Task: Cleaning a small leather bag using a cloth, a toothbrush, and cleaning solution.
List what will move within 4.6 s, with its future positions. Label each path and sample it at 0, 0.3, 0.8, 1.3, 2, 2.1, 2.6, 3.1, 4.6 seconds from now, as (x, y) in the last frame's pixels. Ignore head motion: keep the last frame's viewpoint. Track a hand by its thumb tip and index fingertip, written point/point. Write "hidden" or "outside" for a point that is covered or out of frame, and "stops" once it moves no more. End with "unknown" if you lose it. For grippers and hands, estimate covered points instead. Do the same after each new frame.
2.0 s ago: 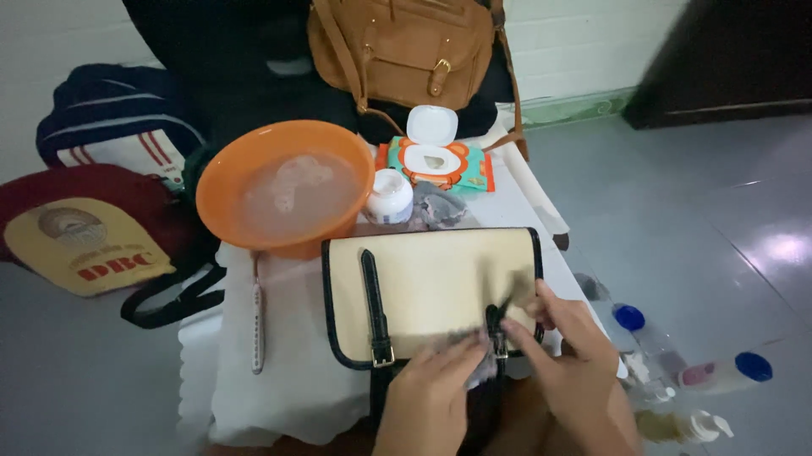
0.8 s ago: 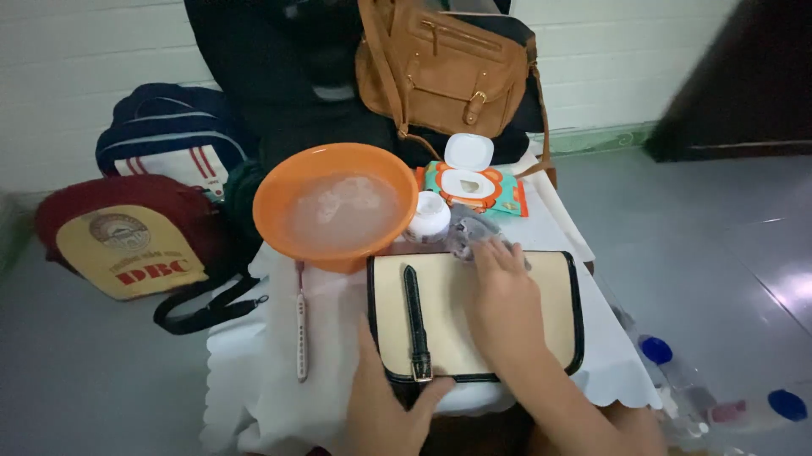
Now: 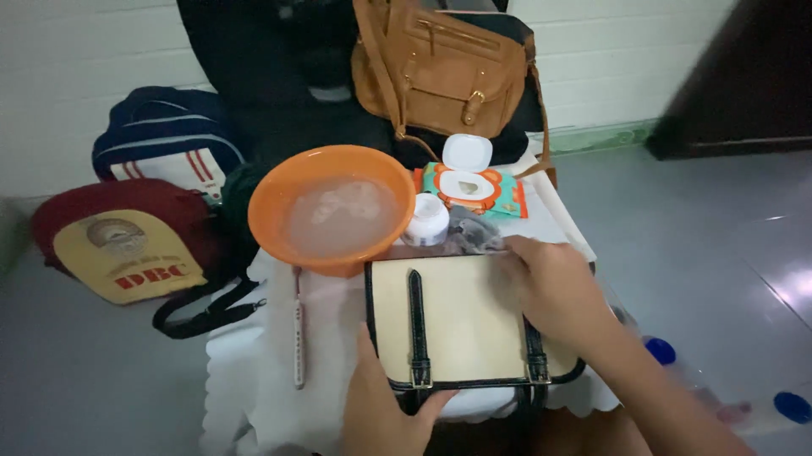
small grey cloth: (510, 257) (397, 250) (385, 282) (452, 227) (352, 209) (344, 178) (324, 141) (346, 178) (351, 195)
left hand: (453, 392)/(372, 323) (455, 392)/(369, 328) (455, 395)/(370, 337) (461, 400)/(370, 330) (327, 188)/(336, 192) (324, 153)/(331, 158) (305, 129)/(312, 99) (324, 163)/(328, 165) (332, 185)/(334, 201)
right hand: (510, 266)/(505, 251) (417, 267)/(392, 241) (396, 300)/(380, 264) (449, 210)/(441, 201) (368, 198)/(358, 186) (343, 164)/(345, 158) (314, 85)/(317, 78) (359, 140)/(361, 138) (359, 201)/(363, 201)

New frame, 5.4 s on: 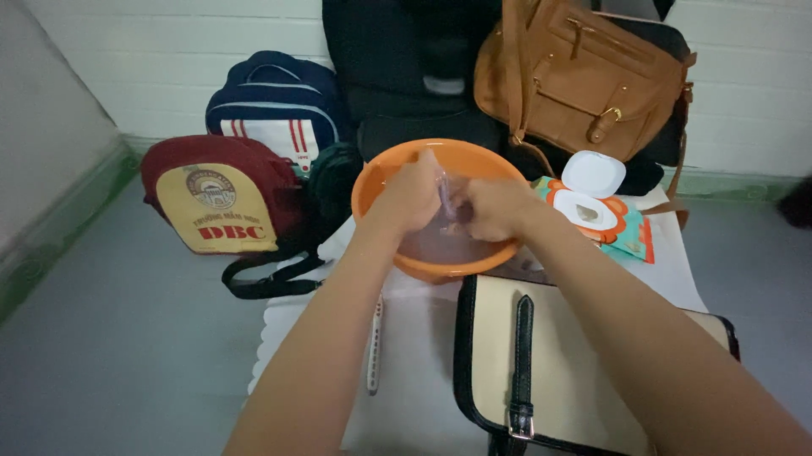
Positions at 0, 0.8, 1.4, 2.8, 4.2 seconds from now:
left hand: (437, 183)/(438, 172) (433, 197)/(441, 198) (439, 195)/(448, 202) (440, 195)/(444, 209) (432, 195)/(443, 209)
right hand: (460, 226)/(460, 222) (475, 234)/(470, 227) stops

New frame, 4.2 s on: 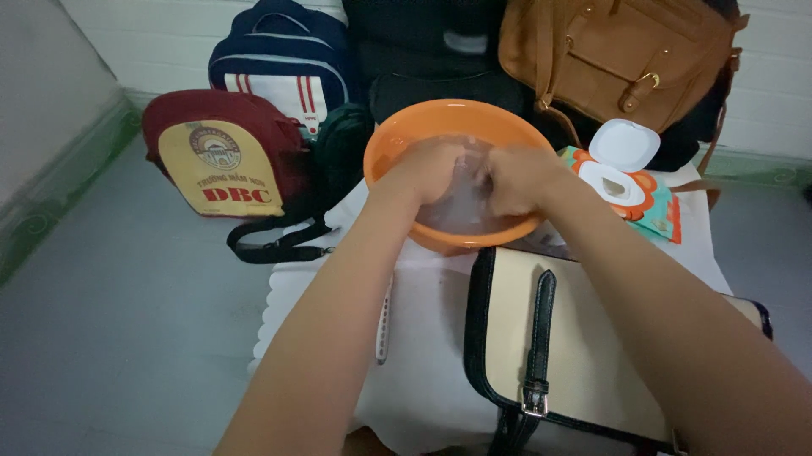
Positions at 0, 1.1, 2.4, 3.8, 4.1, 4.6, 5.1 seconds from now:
small grey cloth: (473, 165) (475, 169) (468, 159) (470, 125) (452, 122) (456, 128) hidden
left hand: (449, 162)/(460, 178) (451, 164)/(457, 178) (471, 179)/(480, 158) (492, 112)/(494, 112) (487, 111)/(472, 133) (479, 146)/(478, 123) (472, 115)/(471, 106)
right hand: (500, 203)/(490, 199) (498, 205)/(494, 206) (491, 145)/(477, 154) (506, 115)/(505, 156) (506, 118)/(508, 155) (499, 113)/(510, 158) (502, 120)/(502, 153)

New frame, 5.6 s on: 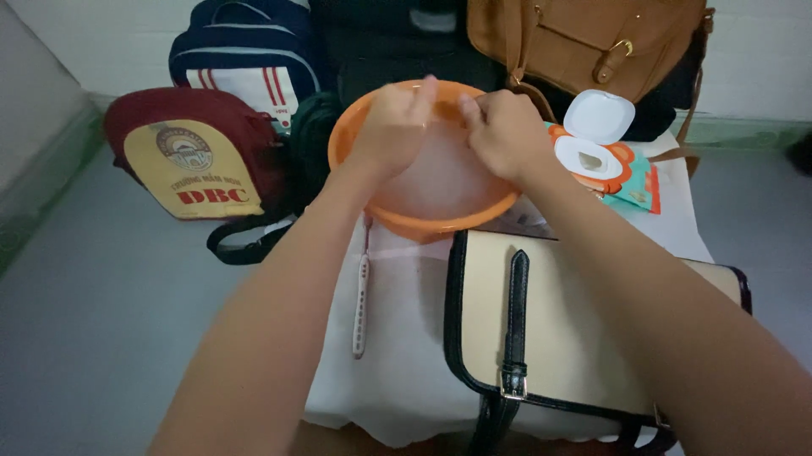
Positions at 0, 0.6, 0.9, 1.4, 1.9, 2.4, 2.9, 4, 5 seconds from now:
small grey cloth: hidden (410, 93) (410, 102) (414, 106) (418, 109) (422, 113) (429, 98) (442, 160) (436, 156)
left hand: (430, 88)/(430, 122) (440, 98)/(437, 83) (439, 108)/(436, 100) (420, 65)/(414, 121) (386, 48)/(403, 107) (409, 70)/(442, 85) (413, 69)/(422, 68) (405, 160)/(415, 146) (410, 158)/(428, 163)
right hand: (467, 104)/(480, 135) (466, 105)/(477, 137) (466, 106)/(477, 136) (468, 104)/(477, 136) (468, 104)/(477, 137) (441, 127)/(447, 127) (476, 121)/(462, 121) (475, 176)/(474, 168) (473, 176)/(462, 175)

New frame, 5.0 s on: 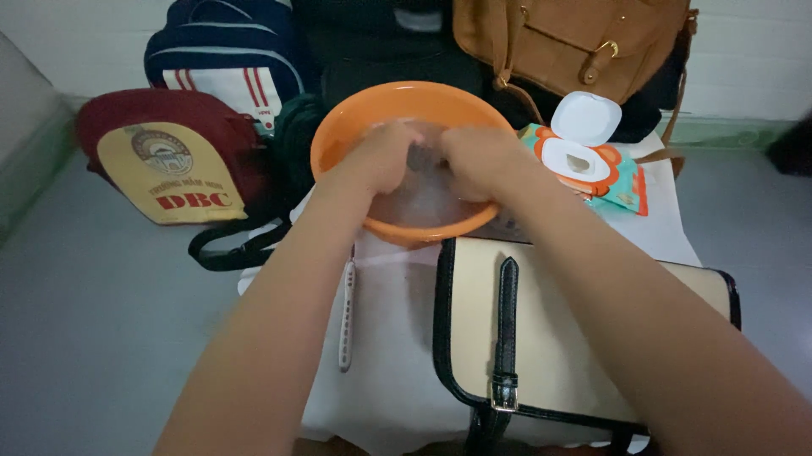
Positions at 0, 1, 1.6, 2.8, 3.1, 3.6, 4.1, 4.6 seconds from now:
small grey cloth: (425, 157) (427, 121) (421, 116) (438, 127) (436, 130) (429, 126) (436, 120) (427, 128)
left hand: (399, 159)/(417, 165) (420, 110)/(421, 106) (402, 85)/(417, 89) (437, 156)/(448, 95) (442, 166)/(449, 107) (440, 141)/(437, 117) (441, 148)/(445, 128) (412, 118)/(419, 135)
right hand: (462, 177)/(451, 176) (446, 133)/(448, 130) (422, 160)/(437, 146) (460, 130)/(431, 103) (461, 138)/(432, 103) (457, 128)/(436, 94) (450, 129)/(446, 105) (445, 143)/(443, 116)

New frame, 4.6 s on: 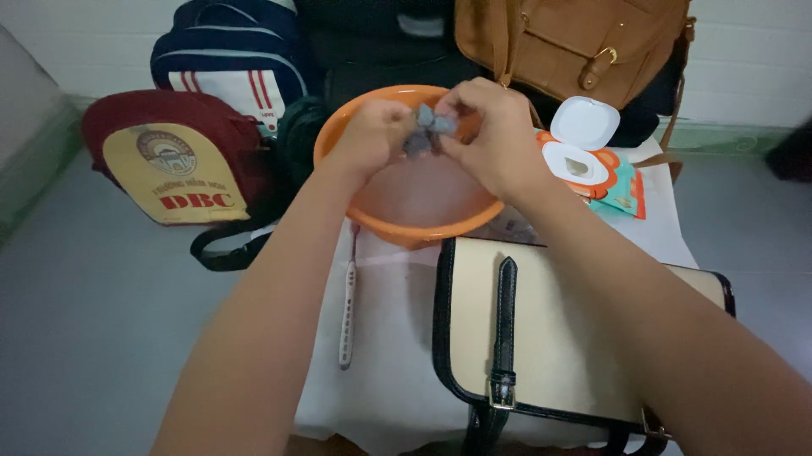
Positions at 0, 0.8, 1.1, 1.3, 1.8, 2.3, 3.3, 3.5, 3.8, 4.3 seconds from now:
small grey cloth: (428, 129) (400, 104) (395, 109) (395, 106) hidden hidden (399, 110) (400, 110) stops
left hand: (413, 119)/(420, 136) (418, 100)/(421, 104) (427, 96)/(421, 116) (425, 108)/(425, 121) (402, 64)/(401, 120) (417, 86)/(415, 139) (420, 103)/(429, 116) (418, 95)/(422, 128) (420, 107)/(424, 115) (425, 112)/(424, 105)
right hand: (445, 144)/(443, 117) (473, 127)/(462, 121) (472, 129)/(462, 130) (470, 127)/(461, 122) (472, 130)/(462, 129) (473, 128)/(462, 121) stops

